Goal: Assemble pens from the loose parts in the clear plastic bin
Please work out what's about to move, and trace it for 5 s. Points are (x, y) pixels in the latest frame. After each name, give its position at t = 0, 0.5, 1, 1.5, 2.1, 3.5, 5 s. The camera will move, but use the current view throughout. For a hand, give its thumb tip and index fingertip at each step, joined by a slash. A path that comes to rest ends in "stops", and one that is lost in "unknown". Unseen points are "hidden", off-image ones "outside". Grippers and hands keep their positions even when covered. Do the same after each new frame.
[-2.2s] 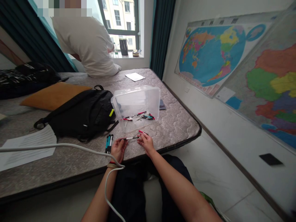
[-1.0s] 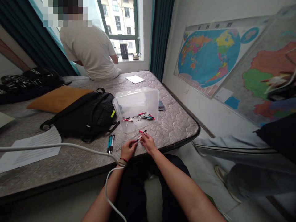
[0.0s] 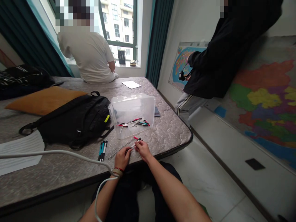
right hand: (135, 142)/(136, 145) (137, 141)/(136, 144) (136, 142)/(136, 144) (136, 142)/(136, 144) (136, 141)/(136, 144) (135, 141)/(136, 144) (137, 130)/(138, 132)

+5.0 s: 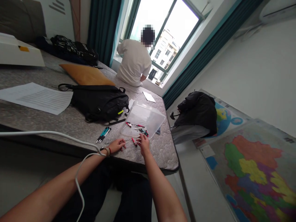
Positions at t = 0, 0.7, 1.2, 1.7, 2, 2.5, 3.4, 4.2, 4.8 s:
white pen barrel with black end: (138, 141) (129, 144) hidden hidden hidden hidden hidden hidden hidden
right hand: (141, 134)/(140, 135) (131, 140)/(130, 139) (125, 141)/(125, 142) (138, 135)/(137, 134) (142, 131)/(141, 131) (140, 127)/(138, 127) (143, 127)/(142, 127) stops

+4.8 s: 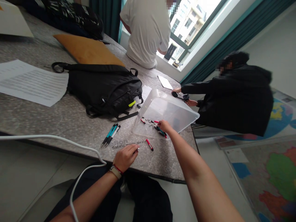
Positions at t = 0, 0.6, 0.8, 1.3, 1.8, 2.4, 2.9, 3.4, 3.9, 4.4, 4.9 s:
right hand: (159, 126)/(158, 126) (154, 123)/(153, 123) (156, 124)/(154, 123) (156, 125)/(154, 123) (155, 125)/(154, 125) (156, 126)/(155, 125) (141, 148)/(142, 149) (142, 153)/(138, 151) (140, 155)/(136, 152) (139, 152)/(138, 147) (145, 129)/(147, 130)

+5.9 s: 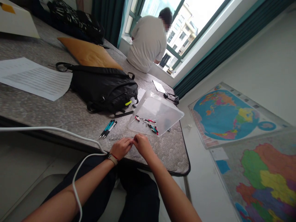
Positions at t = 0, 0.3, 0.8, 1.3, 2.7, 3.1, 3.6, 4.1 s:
white pen barrel with black end: hidden hidden (135, 142) (142, 144) (150, 145) stops
right hand: (133, 141)/(133, 142) (133, 144)/(132, 142) (138, 139)/(139, 139) (144, 142)/(144, 143) (152, 143)/(148, 145) (152, 143)/(148, 145) (151, 143)/(149, 145) (150, 145)/(149, 145)

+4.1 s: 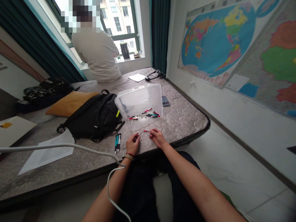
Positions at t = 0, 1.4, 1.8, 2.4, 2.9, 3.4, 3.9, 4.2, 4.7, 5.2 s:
white pen barrel with black end: (152, 133) (149, 132) (150, 131) (151, 133) (150, 133) (143, 138) (142, 137) (141, 137) (141, 137) (141, 134)
black pen grip section: (136, 138) (140, 135) (140, 132) (138, 140) stops
left hand: (139, 138)/(139, 134) (144, 133)/(146, 129) (142, 133)/(143, 130) (137, 143)/(139, 143) (137, 143)/(140, 143) (139, 142)/(138, 143) (139, 142)/(138, 141) (139, 141)/(138, 140) (140, 141)/(140, 138) (139, 141)/(139, 138)
right hand: (151, 131)/(153, 131) (150, 132)/(151, 132) (153, 131)/(153, 131) (151, 132)/(152, 132) (150, 133)/(151, 132) (143, 135)/(145, 137) (141, 134)/(143, 137) (140, 134)/(144, 137) (140, 133)/(143, 137) (138, 137)/(139, 138)

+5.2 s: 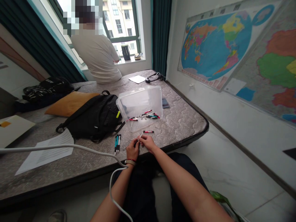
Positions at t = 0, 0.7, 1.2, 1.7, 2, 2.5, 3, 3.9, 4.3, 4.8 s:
right hand: (138, 138)/(138, 139) (137, 137)/(140, 138) (138, 137)/(140, 137) (141, 134)/(142, 135) (141, 136)/(141, 135) (140, 137)/(141, 136) (139, 137)/(140, 138) (138, 138)/(140, 139) (139, 138)/(140, 139) (139, 137)/(140, 135)

